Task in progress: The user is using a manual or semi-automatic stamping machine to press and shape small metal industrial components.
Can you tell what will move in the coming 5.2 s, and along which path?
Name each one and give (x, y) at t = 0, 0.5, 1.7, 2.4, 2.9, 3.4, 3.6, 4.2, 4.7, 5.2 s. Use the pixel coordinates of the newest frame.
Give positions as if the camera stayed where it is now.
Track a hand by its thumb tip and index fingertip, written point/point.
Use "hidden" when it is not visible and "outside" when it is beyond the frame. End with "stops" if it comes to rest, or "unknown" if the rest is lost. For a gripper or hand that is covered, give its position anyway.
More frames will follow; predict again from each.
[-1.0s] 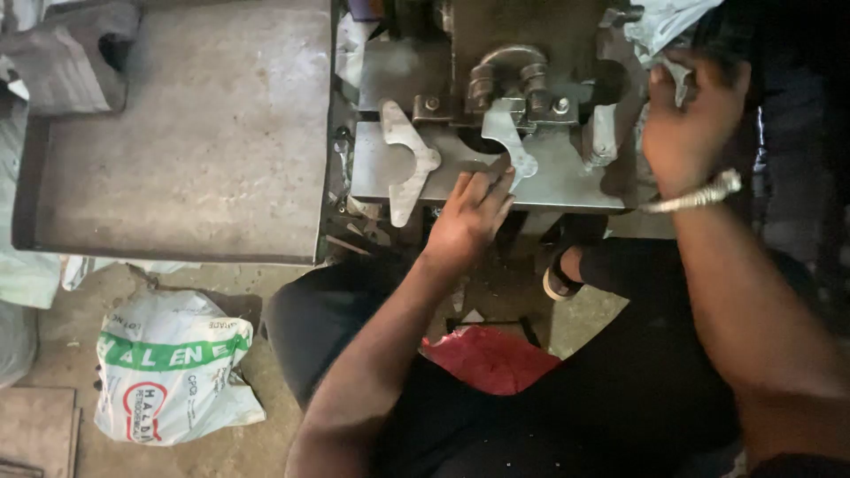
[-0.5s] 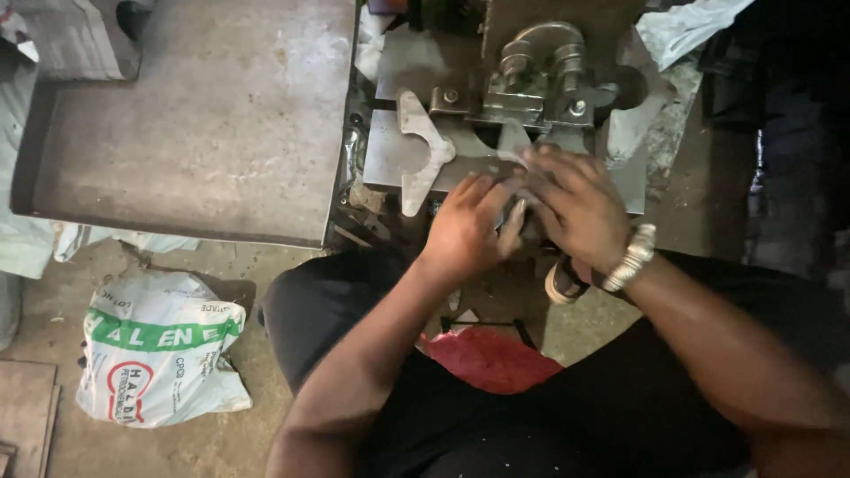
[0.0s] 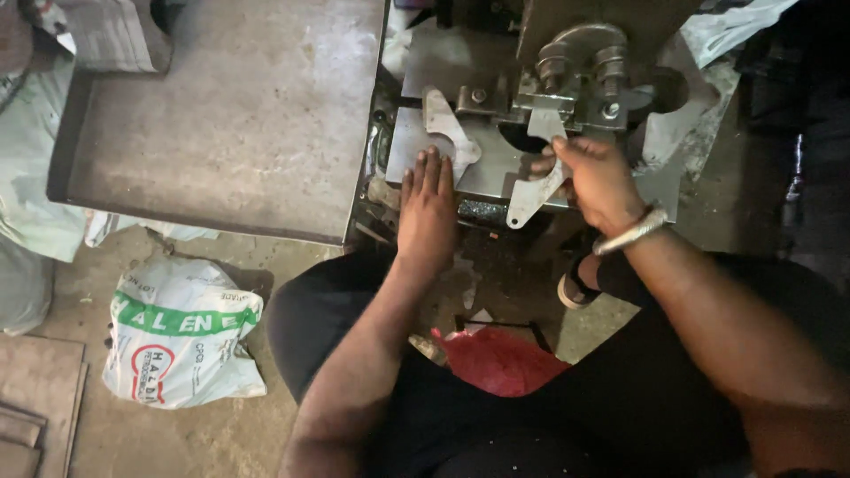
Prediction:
flat boomerang-shaped metal plate: (556, 167) (557, 165) (688, 98) (694, 91) (694, 91) (694, 91) (694, 91) hidden hidden hidden
flat boomerang-shaped metal plate: (462, 150) (463, 142) (559, 162) (566, 199) (554, 167) (568, 177) (627, 168) (689, 100) (696, 88) (696, 88)
flat boomerang-shaped metal plate: hidden hidden (460, 148) (460, 148) (460, 148) (486, 148) (548, 167) (561, 158) (561, 148) (555, 173)
left hand: (447, 200)/(438, 157) (446, 182)/(445, 150) (547, 200)/(549, 167) (475, 198)/(465, 153) (448, 189)/(443, 152) (466, 191)/(471, 159) (512, 224)/(533, 194) (544, 201)/(548, 165) (552, 203)/(556, 171) (459, 192)/(442, 150)
right hand: (554, 143)/(542, 154) (558, 143)/(547, 154) (696, 101)/(719, 80) (560, 195)/(552, 198) (553, 143)/(542, 154) (572, 164)/(563, 169) (632, 168)/(628, 167) (695, 84)/(711, 72) (574, 192)/(568, 151) (558, 153)/(542, 164)

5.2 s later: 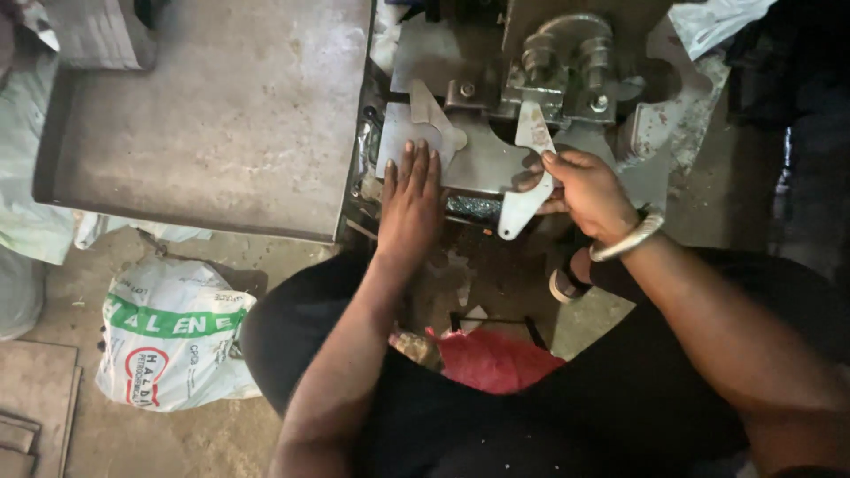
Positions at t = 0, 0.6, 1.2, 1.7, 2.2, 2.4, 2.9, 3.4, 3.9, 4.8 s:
flat boomerang-shaped metal plate: (546, 173) (546, 162) (689, 147) (679, 91) (684, 81) stops
flat boomerang-shaped metal plate: (449, 137) (449, 137) (551, 151) (560, 147) (535, 160) (545, 230) (550, 159) (551, 169) (536, 155) (594, 165)
left hand: (450, 193)/(433, 151) (450, 185)/(437, 149) (528, 205)/(538, 181) (533, 199)/(535, 173) (535, 209)/(535, 169) (488, 200)/(477, 144) (456, 161)/(456, 141) (459, 164)/(460, 152) (462, 166)/(463, 158) (486, 171)/(485, 164)
right hand: (549, 152)/(533, 164) (549, 141)/(534, 147) (691, 134)/(690, 137) (694, 76)/(702, 71) (552, 210)/(540, 171) (546, 217)/(539, 210) (554, 137)/(542, 149) (551, 153)/(537, 165) (545, 134)/(532, 146) (598, 142)/(594, 143)

